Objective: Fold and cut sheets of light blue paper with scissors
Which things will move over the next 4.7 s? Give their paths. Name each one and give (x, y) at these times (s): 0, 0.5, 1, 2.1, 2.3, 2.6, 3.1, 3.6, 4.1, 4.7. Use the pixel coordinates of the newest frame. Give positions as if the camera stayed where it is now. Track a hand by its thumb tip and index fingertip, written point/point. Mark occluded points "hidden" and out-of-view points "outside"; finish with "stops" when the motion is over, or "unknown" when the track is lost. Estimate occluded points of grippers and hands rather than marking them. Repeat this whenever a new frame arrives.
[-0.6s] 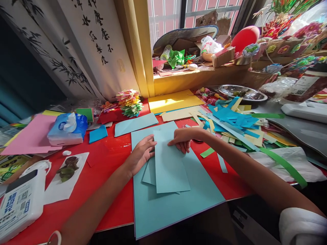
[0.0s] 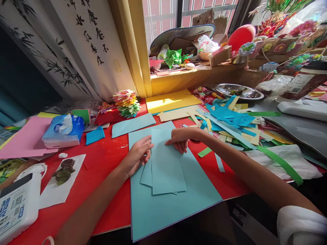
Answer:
folded light blue paper sheets: (166, 162) (166, 162) (167, 157) (151, 144) (150, 144) (150, 145) (150, 144) stops
left hand: (155, 144)/(153, 136) (154, 146)/(154, 137) (156, 146)/(156, 144) (134, 132)/(132, 133) (133, 132)/(131, 133) (134, 132)/(131, 129) (133, 132)/(131, 127) (133, 132)/(132, 129) (133, 131)/(132, 130) (135, 131)/(135, 132)
right hand: (164, 147)/(178, 151) (164, 147)/(178, 150) (162, 140)/(175, 146) (157, 130)/(154, 129) (156, 131)/(154, 130) (155, 133)/(152, 131) (156, 134)/(152, 132) (156, 132)/(154, 134) (156, 132)/(157, 135) (156, 130)/(158, 134)

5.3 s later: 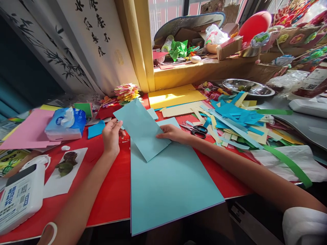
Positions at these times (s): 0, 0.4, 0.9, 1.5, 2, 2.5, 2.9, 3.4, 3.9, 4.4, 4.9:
folded light blue paper sheets: (143, 130) (142, 131) (142, 131) (142, 131) (145, 138) (148, 141) (147, 141) (150, 129) (152, 124) (145, 123) (142, 119)
left hand: (123, 122)/(122, 121) (117, 120)/(115, 113) (115, 119)/(113, 115) (115, 119)/(114, 115) (120, 120)/(118, 119) (124, 121)/(124, 116) (124, 121)/(125, 116) (142, 129)/(142, 125) (148, 135)/(145, 119) (146, 135)/(140, 115) (144, 134)/(137, 113)
right hand: (157, 137)/(155, 137) (156, 138)/(158, 139) (156, 137)/(161, 138) (156, 137)/(166, 136) (156, 136)/(161, 137) (156, 135)/(165, 135) (155, 135)/(165, 135) (161, 125)/(160, 129) (163, 122)/(162, 126) (190, 122)/(190, 119) (197, 133)/(197, 130)

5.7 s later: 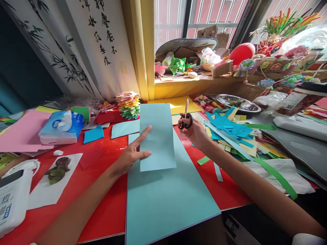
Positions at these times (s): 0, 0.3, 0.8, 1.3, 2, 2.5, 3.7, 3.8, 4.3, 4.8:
folded light blue paper sheets: (157, 137) (162, 145) (164, 147) (165, 150) (144, 131) (115, 111) (121, 112) stops
black-handled scissors: (185, 117) (188, 123) (191, 125) (196, 122) (187, 125) (168, 150) (166, 150) stops
left hand: (152, 152)/(150, 127) (157, 159)/(159, 134) (158, 149)/(152, 132) (160, 150)/(160, 144) (140, 136)/(140, 133) (119, 126)/(117, 121) (125, 128)/(125, 124) (125, 128)/(125, 124) (126, 129)/(124, 124) (127, 129)/(127, 127)
right hand: (183, 119)/(181, 115) (181, 121)/(181, 125) (180, 128)/(181, 121) (185, 124)/(186, 115) (181, 125)/(176, 121) (163, 155)/(160, 153) (160, 155)/(157, 154) (159, 155)/(157, 155) (161, 155)/(162, 160) (161, 155)/(162, 160)

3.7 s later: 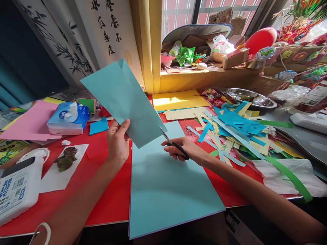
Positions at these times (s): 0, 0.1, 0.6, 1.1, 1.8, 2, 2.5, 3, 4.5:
folded light blue paper sheets: (125, 103) (125, 103) (124, 102) (126, 103) (130, 105) (131, 106) (135, 107) (138, 109) (147, 116)
left hand: (130, 120)/(129, 116) (129, 120)/(129, 116) (130, 121)/(129, 116) (132, 121)/(131, 119) (134, 123)/(134, 120) (135, 123)/(135, 120) (138, 124)/(138, 122) (140, 125)/(140, 123) (147, 130)/(146, 130)
right hand: (165, 148)/(161, 148) (164, 148)/(162, 148) (165, 148)/(166, 154) (166, 148)/(167, 153) (166, 149)/(169, 154) (166, 149)/(170, 156) (166, 148)/(169, 154) (166, 148)/(173, 155) (168, 146)/(178, 153)

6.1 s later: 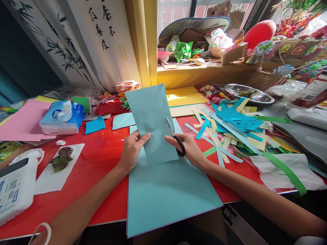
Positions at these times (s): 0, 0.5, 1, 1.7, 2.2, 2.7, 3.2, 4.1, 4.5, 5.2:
folded light blue paper sheets: (152, 125) (154, 125) (156, 123) (159, 128) (161, 130) (162, 131) (165, 133) (169, 137) (171, 139) (172, 146)
black-handled scissors: (175, 137) (176, 136) (178, 135) (181, 132) (182, 132) (183, 130) (186, 129) (189, 127) stops
left hand: (151, 134)/(151, 131) (152, 135)/(153, 132) (153, 136)/(154, 134) (157, 139)/(158, 136) (158, 141)/(160, 136) (160, 142)/(162, 137) (162, 145)/(164, 141) (165, 147)/(168, 146) (167, 150)/(169, 146) (168, 148)/(170, 145)
right hand: (167, 140)/(181, 147) (168, 140)/(182, 146) (169, 139)/(186, 144) (171, 136)/(189, 142) (172, 135)/(190, 141) (173, 134)/(190, 140) (174, 132)/(193, 139) (178, 129)/(193, 138) (180, 127)/(196, 136) (184, 124)/(193, 135)

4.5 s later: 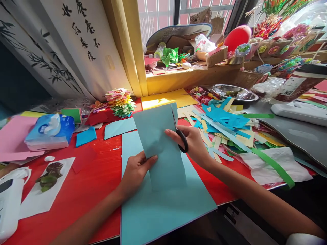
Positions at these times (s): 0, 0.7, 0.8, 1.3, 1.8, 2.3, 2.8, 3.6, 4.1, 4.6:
folded light blue paper sheets: (160, 146) (162, 152) (164, 151) (161, 153) (158, 154) (159, 154) (160, 154) (135, 136) (129, 136) (135, 138)
black-handled scissors: (178, 131) (178, 132) (178, 131) (177, 131) (177, 131) (177, 130) (177, 130) (173, 125) (158, 156) (158, 156)
left hand: (157, 157)/(160, 152) (158, 156)/(161, 152) (158, 155)/(161, 150) (157, 154)/(159, 149) (154, 153)/(156, 150) (154, 154)/(157, 151) (155, 154)/(157, 151) (134, 142)/(132, 142) (128, 137)/(128, 134) (132, 138)/(132, 138)
right hand: (166, 134)/(183, 141) (170, 130)/(181, 140) (169, 131)/(181, 140) (170, 128)/(177, 140) (169, 128)/(176, 138) (170, 128)/(177, 139) (172, 127)/(178, 140) (171, 135)/(173, 117) (163, 143)/(157, 136) (168, 140)/(161, 137)

